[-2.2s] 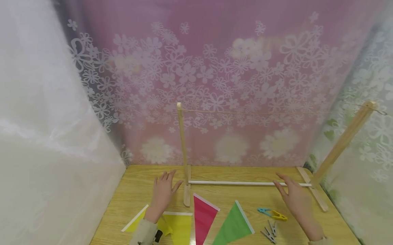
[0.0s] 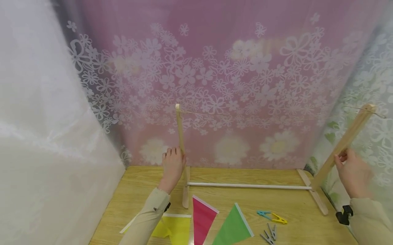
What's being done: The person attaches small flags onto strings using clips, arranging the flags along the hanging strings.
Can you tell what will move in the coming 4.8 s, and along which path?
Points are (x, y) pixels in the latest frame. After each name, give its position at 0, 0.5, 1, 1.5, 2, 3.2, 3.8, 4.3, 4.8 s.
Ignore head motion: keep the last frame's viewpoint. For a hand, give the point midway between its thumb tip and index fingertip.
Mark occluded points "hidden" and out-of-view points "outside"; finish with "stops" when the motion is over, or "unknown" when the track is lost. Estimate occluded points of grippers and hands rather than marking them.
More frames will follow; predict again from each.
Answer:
wooden rack with string: (249, 186) (247, 186) (242, 186) (239, 187) (236, 187) (233, 187) (229, 186) (226, 189) (222, 187)
left hand: (187, 151) (183, 152) (179, 152) (176, 153) (173, 153) (170, 155) (165, 156) (160, 158) (157, 158)
right hand: (342, 157) (337, 157) (332, 158) (329, 158) (327, 157) (323, 157) (316, 156) (314, 159) (308, 158)

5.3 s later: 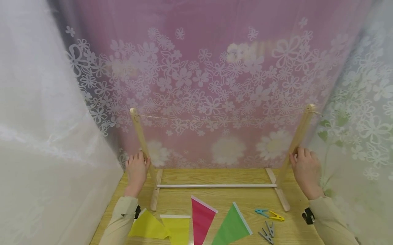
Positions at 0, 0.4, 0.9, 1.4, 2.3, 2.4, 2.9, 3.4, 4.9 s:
yellow pennant flag: (147, 227) (147, 227) (147, 227) (147, 227) (147, 227) (147, 227) (147, 227) (145, 218) (139, 219)
blue clothespin: (262, 212) (262, 212) (262, 212) (262, 212) (262, 212) (262, 212) (262, 212) (260, 210) (251, 201)
left hand: (152, 158) (152, 158) (151, 158) (152, 161) (145, 191) (143, 196) (132, 221) (129, 230) (130, 216)
right hand: (298, 153) (297, 154) (297, 154) (294, 164) (271, 191) (270, 195) (267, 207) (266, 211) (257, 197)

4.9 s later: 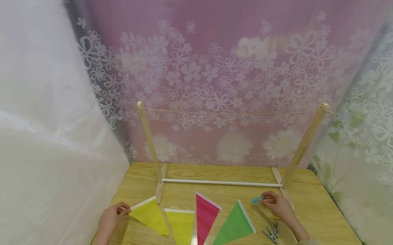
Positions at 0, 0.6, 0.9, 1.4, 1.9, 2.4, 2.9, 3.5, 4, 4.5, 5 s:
yellow pennant flag: (150, 214) (156, 202) (161, 197) (167, 189) (172, 182) (172, 171) (175, 161) (175, 152) (176, 141) (173, 132) (170, 130)
blue clothespin: (257, 200) (246, 190) (242, 188) (234, 180) (226, 167) (216, 153) (207, 141) (195, 125) (187, 109) (181, 104) (172, 102)
left hand: (135, 209) (141, 197) (145, 192) (153, 182) (157, 172) (157, 163) (160, 153) (159, 143) (157, 130) (155, 121) (153, 116)
right hand: (263, 197) (254, 185) (250, 182) (242, 171) (234, 159) (223, 145) (215, 132) (204, 115) (195, 100) (189, 95) (179, 93)

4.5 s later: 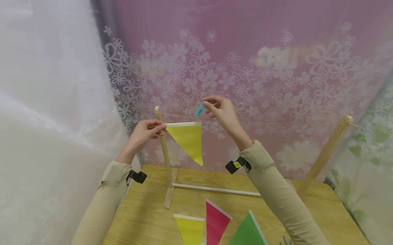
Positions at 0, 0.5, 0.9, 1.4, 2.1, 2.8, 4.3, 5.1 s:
blue clothespin: (200, 110) (190, 109) (185, 108) (182, 114) stops
left hand: (171, 126) (169, 120) (169, 119) (170, 120) (170, 118) (170, 117) (171, 121) (172, 125)
right hand: (207, 102) (196, 99) (191, 99) (187, 104) (186, 108) (186, 109) (185, 110) (193, 110)

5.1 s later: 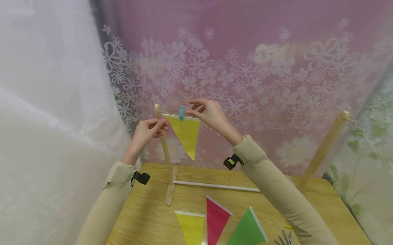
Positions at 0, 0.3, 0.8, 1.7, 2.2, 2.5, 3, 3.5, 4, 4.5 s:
yellow pennant flag: (192, 226) (192, 226) (192, 226) (192, 226) (192, 226) (193, 227) (194, 226) (195, 224) (198, 222) (198, 217)
yellow clothespin: (289, 227) (289, 227) (289, 227) (289, 227) (289, 227) (289, 227) (292, 220) stops
left hand: (171, 122) (175, 130) (185, 149) (186, 193) (183, 206) (184, 211) (183, 211) (183, 211) (183, 211) (184, 205)
right hand: (192, 108) (209, 108) (228, 126) (270, 175) (282, 193) (288, 201) (290, 218) (289, 221) (288, 221) (288, 218)

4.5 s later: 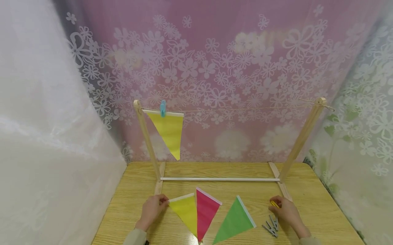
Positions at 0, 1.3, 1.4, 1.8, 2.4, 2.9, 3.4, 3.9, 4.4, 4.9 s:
yellow pennant flag: (187, 211) (183, 188) (184, 187) (189, 182) (192, 175) (196, 171) (200, 167) (200, 160) (203, 151) (207, 140)
yellow clothespin: (275, 205) (261, 184) (260, 183) (256, 177) (250, 163) (247, 156) (242, 142) (237, 135) (233, 121) (228, 108)
left hand: (173, 201) (175, 176) (175, 174) (176, 170) (180, 163) (184, 158) (186, 153) (186, 146) (187, 136) (190, 126)
right hand: (272, 202) (261, 178) (261, 176) (258, 170) (253, 156) (250, 149) (246, 136) (239, 128) (236, 114) (231, 101)

